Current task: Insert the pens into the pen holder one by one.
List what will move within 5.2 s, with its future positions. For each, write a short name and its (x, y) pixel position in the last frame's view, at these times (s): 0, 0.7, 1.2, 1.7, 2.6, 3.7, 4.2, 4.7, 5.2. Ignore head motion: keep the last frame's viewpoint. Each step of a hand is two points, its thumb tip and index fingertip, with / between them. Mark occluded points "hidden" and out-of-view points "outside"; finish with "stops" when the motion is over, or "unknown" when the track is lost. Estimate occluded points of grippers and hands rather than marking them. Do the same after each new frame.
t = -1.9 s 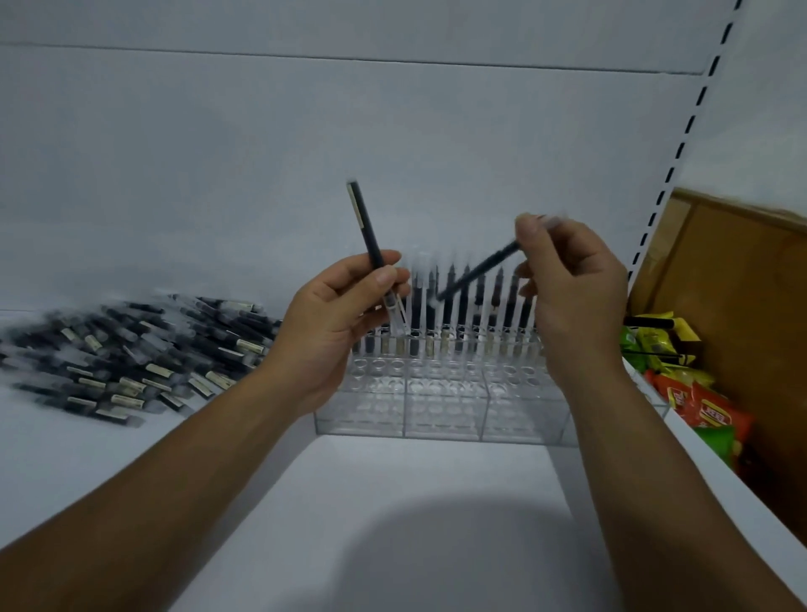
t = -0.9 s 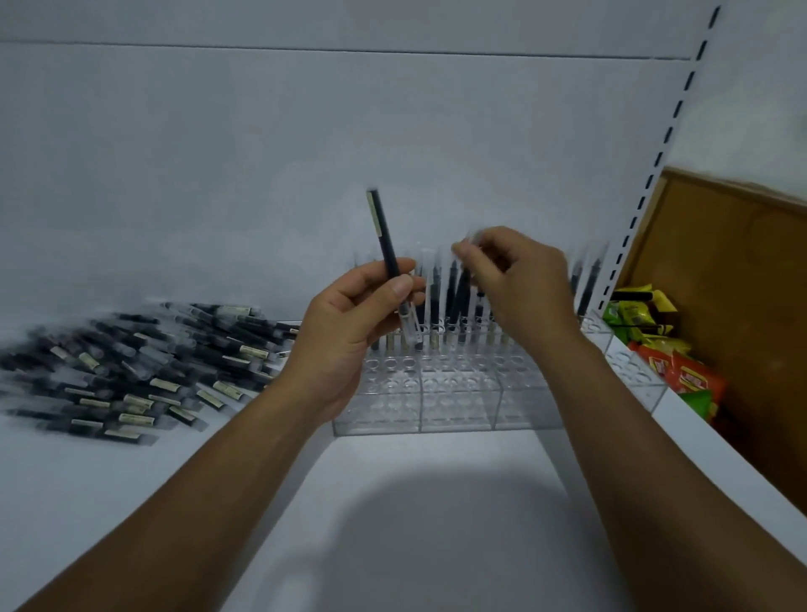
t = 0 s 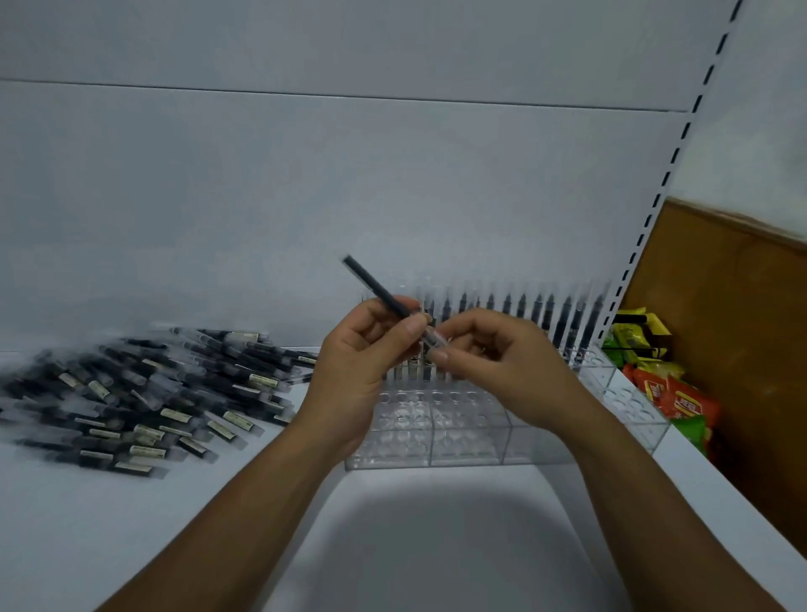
black gel pen: (397, 307) (520, 311) (495, 306) (476, 338) hidden hidden hidden hidden hidden
black gel pen: hidden hidden hidden hidden hidden (176, 432) (208, 405) (198, 347) (368, 303)
black gel pen: hidden hidden hidden hidden hidden (117, 460) (123, 458) (123, 428) (257, 360)
black gel pen: hidden hidden hidden hidden hidden (118, 468) (117, 463) (112, 426) (242, 367)
left hand: (420, 320)/(420, 305) (466, 414)/(457, 365) (466, 414)/(457, 370) (467, 416)/(456, 370) (171, 460)/(167, 385) (132, 470)/(160, 453) (153, 464)/(173, 448) (142, 431)/(160, 405) (259, 340)/(268, 314)
right hand: (430, 354)/(430, 343) (551, 262)/(549, 266) (499, 264)/(502, 268) (465, 303)/(477, 311) (176, 465)/(194, 397) (183, 441)/(180, 448) (210, 391)/(190, 409) (199, 381)/(191, 376) (351, 343)/(361, 328)

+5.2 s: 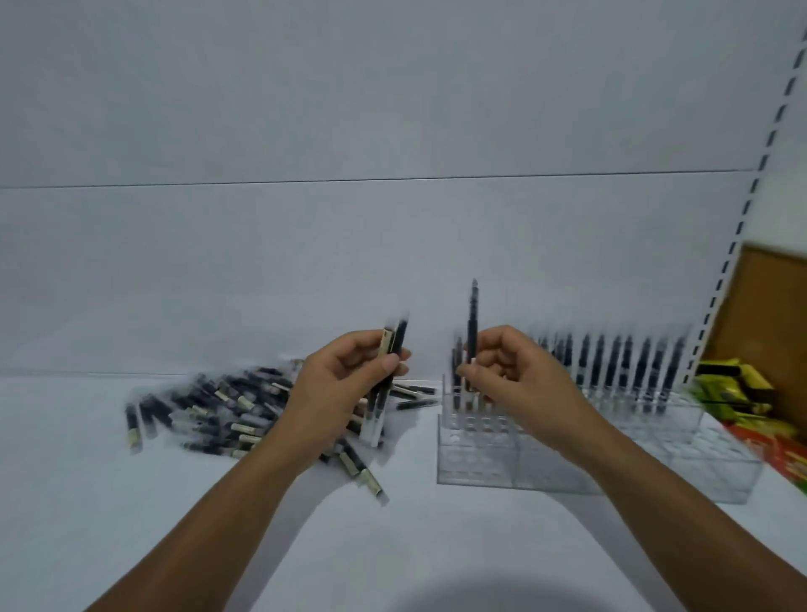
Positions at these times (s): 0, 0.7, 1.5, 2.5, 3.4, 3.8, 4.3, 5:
black gel pen: (473, 334) (624, 328) (577, 367) hidden hidden hidden hidden hidden
black gel pen: (388, 376) (561, 349) (551, 359) (624, 316) (624, 345) (604, 368) (593, 373) hidden
black gel pen: (377, 381) (549, 353) (541, 363) (540, 355) (551, 348) (557, 343) (558, 340) (618, 325)
left hand: (391, 360)/(396, 341) (559, 331)/(560, 314) (537, 337)/(537, 317) (528, 332)/(528, 319) (529, 334)/(528, 324) (530, 335)/(528, 326) (530, 336)/(528, 327) (563, 339)/(567, 328)
right hand: (460, 367)/(467, 354) (610, 336)/(606, 336) (573, 352)/(583, 354) (682, 305)/(669, 306) (635, 308)/(630, 313) (603, 328)/(599, 338) (607, 337)/(606, 346) (666, 305)/(659, 295)

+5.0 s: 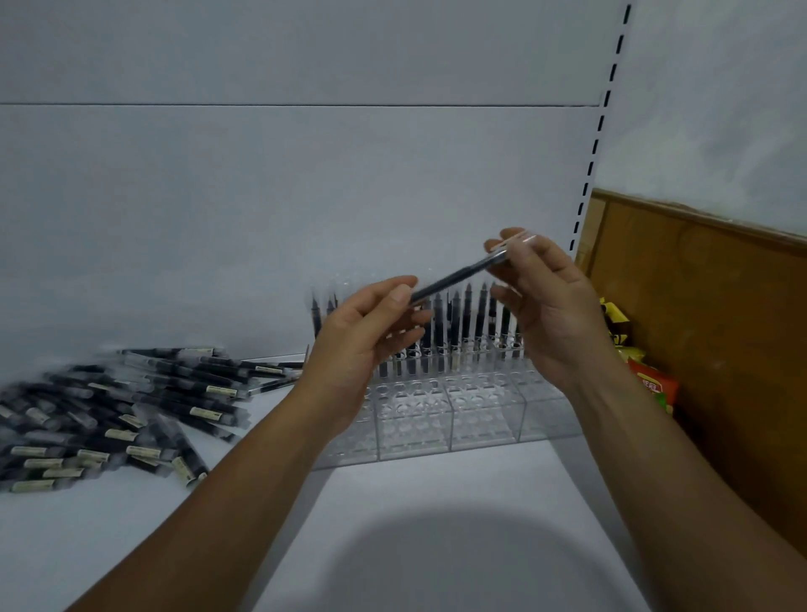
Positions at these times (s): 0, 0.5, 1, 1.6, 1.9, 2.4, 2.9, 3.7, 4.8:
black gel pen: (467, 273) (504, 287) (471, 320) hidden hidden hidden hidden hidden hidden
black gel pen: hidden hidden hidden hidden hidden hidden (106, 436) (105, 420) (458, 300)
black gel pen: hidden hidden hidden hidden hidden hidden (15, 483) (2, 487) (373, 314)
black gel pen: hidden hidden hidden hidden hidden hidden (19, 493) (20, 490) (363, 314)
left hand: (410, 293)/(419, 281) (438, 407)/(440, 356) (439, 417)/(443, 359) (353, 400)/(356, 344) (118, 479)/(159, 388) (23, 522)/(14, 455) (20, 497)/(44, 474) (29, 486)/(52, 469) (372, 297)/(378, 283)
right hand: (511, 246)/(504, 236) (529, 249)/(523, 235) (461, 293)/(469, 293) (446, 287)/(448, 288) (193, 405)/(201, 363) (128, 472)/(117, 459) (116, 441)/(98, 426) (111, 440)/(96, 437) (447, 321)/(452, 305)

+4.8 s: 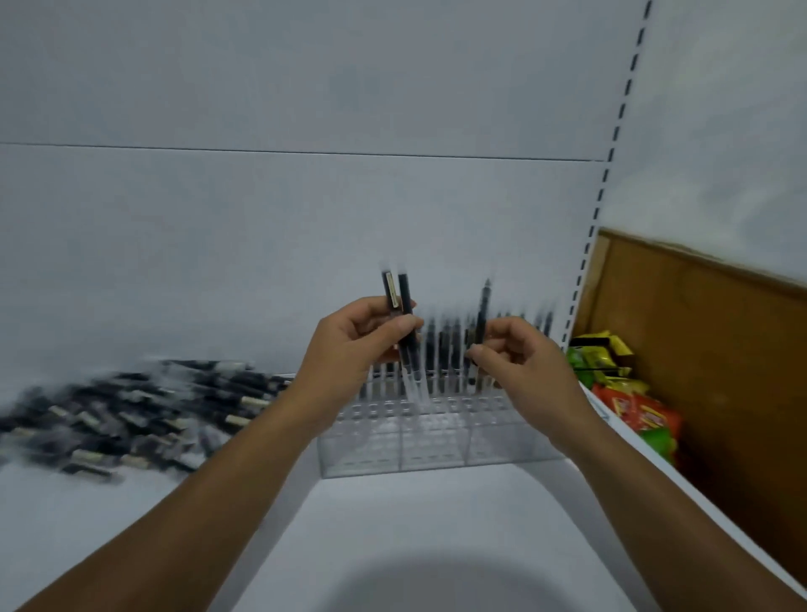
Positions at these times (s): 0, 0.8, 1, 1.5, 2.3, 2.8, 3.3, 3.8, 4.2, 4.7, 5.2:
black gel pen: (482, 326) (515, 314) (507, 335) (503, 341) hidden hidden hidden hidden hidden hidden hidden
black gel pen: (411, 334) (456, 338) (457, 338) (458, 338) (556, 305) (538, 326) (524, 342) hidden hidden hidden hidden
black gel pen: (401, 334) (447, 340) (448, 340) (447, 341) (445, 332) (456, 334) (459, 329) (492, 311) (566, 312) (535, 343) hidden
left hand: (410, 320)/(414, 308) (449, 323)/(457, 313) (450, 322)/(456, 313) (448, 322)/(451, 312) (447, 319)/(453, 314) (449, 326)/(450, 316) (451, 328)/(445, 318) (477, 344)/(477, 327) (526, 416)/(519, 377) (529, 423)/(523, 378) (529, 430)/(519, 381)
right hand: (471, 344)/(475, 330) (507, 318)/(513, 316) (499, 339)/(509, 334) (516, 318)/(514, 335) (582, 280)/(578, 287) (547, 297)/(547, 298) (531, 310)/(530, 329) (540, 306)/(537, 309) (592, 282)/(588, 284) (534, 312)/(537, 316) (543, 332)/(546, 331)

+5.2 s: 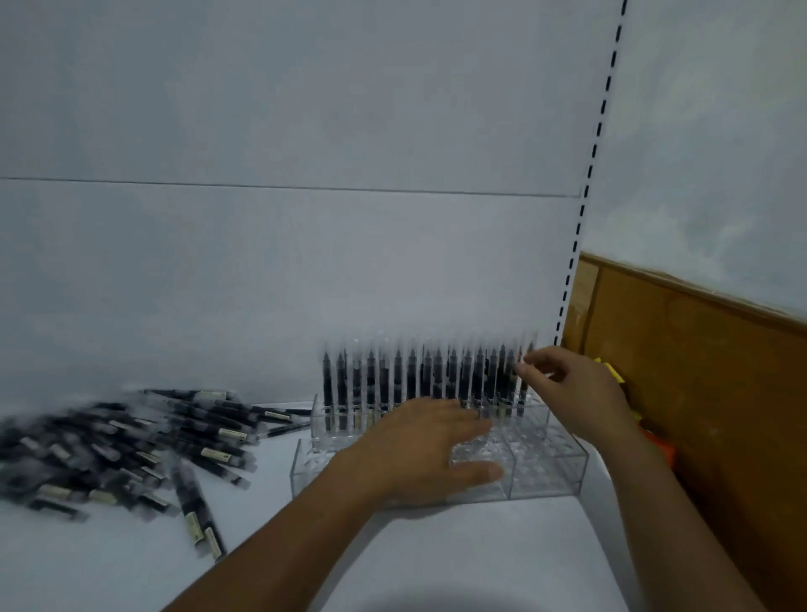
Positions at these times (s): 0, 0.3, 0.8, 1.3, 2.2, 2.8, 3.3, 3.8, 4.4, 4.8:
black gel pen: hidden hidden hidden (155, 492) (161, 499) (149, 485) (116, 471) (346, 398) (570, 333) (531, 341)
black gel pen: hidden hidden hidden hidden (33, 517) outside outside (296, 394) (451, 392) (443, 382)
black gel pen: hidden hidden hidden hidden (13, 515) outside outside (262, 396) (421, 388) (413, 381)
left hand: (500, 467)/(493, 413) (411, 445)/(412, 389) (143, 531)/(149, 455) (99, 543)/(117, 496) (51, 528)/(25, 475) outside outside (279, 414)/(277, 403) (431, 410)/(432, 398) (422, 404)/(425, 386)
right hand: (518, 362)/(521, 361) (469, 377)/(473, 377) (163, 516)/(183, 477) (156, 520)/(160, 484) (159, 502)/(158, 473) (152, 496)/(144, 479) (120, 490)/(111, 472) (345, 420)/(344, 405) (555, 344)/(555, 352) (521, 343)/(528, 339)

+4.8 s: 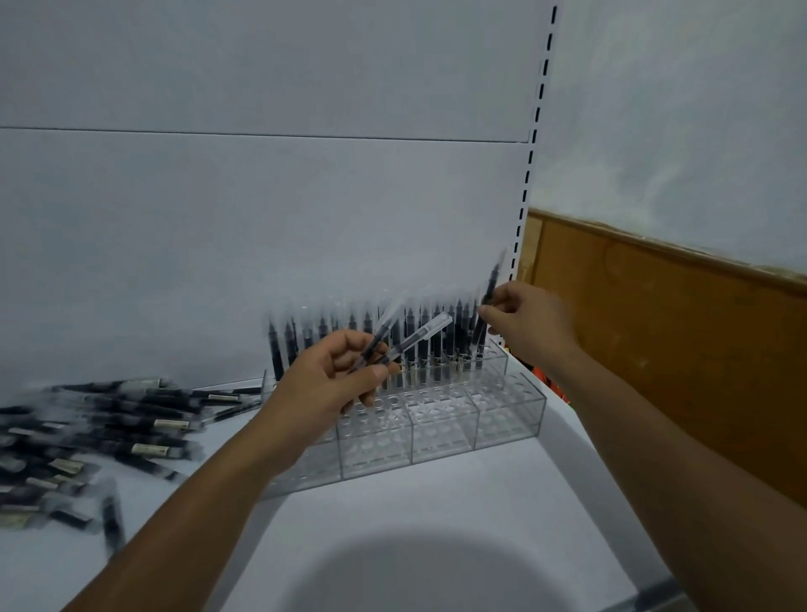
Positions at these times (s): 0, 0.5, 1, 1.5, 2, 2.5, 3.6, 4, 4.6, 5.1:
black gel pen: (488, 298) (476, 330) hidden hidden hidden hidden hidden hidden hidden hidden
black gel pen: (403, 346) (404, 350) (403, 343) (511, 274) (502, 299) (489, 328) hidden hidden hidden hidden
black gel pen: (372, 347) (373, 349) (362, 352) (373, 344) (375, 344) (375, 347) (291, 328) (265, 350) (269, 375) hidden
left hand: (383, 370)/(385, 352) (385, 372)/(387, 356) (384, 372)/(385, 351) (369, 347)/(383, 349) (369, 352)/(383, 347) (369, 353)/(382, 348) (261, 428)/(260, 381) (260, 428)/(264, 385) (260, 426)/(271, 393) (190, 416)/(209, 413)
right hand: (479, 300)/(484, 296) (470, 338)/(480, 342) (405, 353)/(406, 360) (505, 269)/(496, 274) (490, 294)/(498, 298) (486, 328)/(495, 327) (291, 297)/(297, 294) (249, 324)/(259, 320) (258, 347)/(274, 353) (208, 366)/(233, 370)

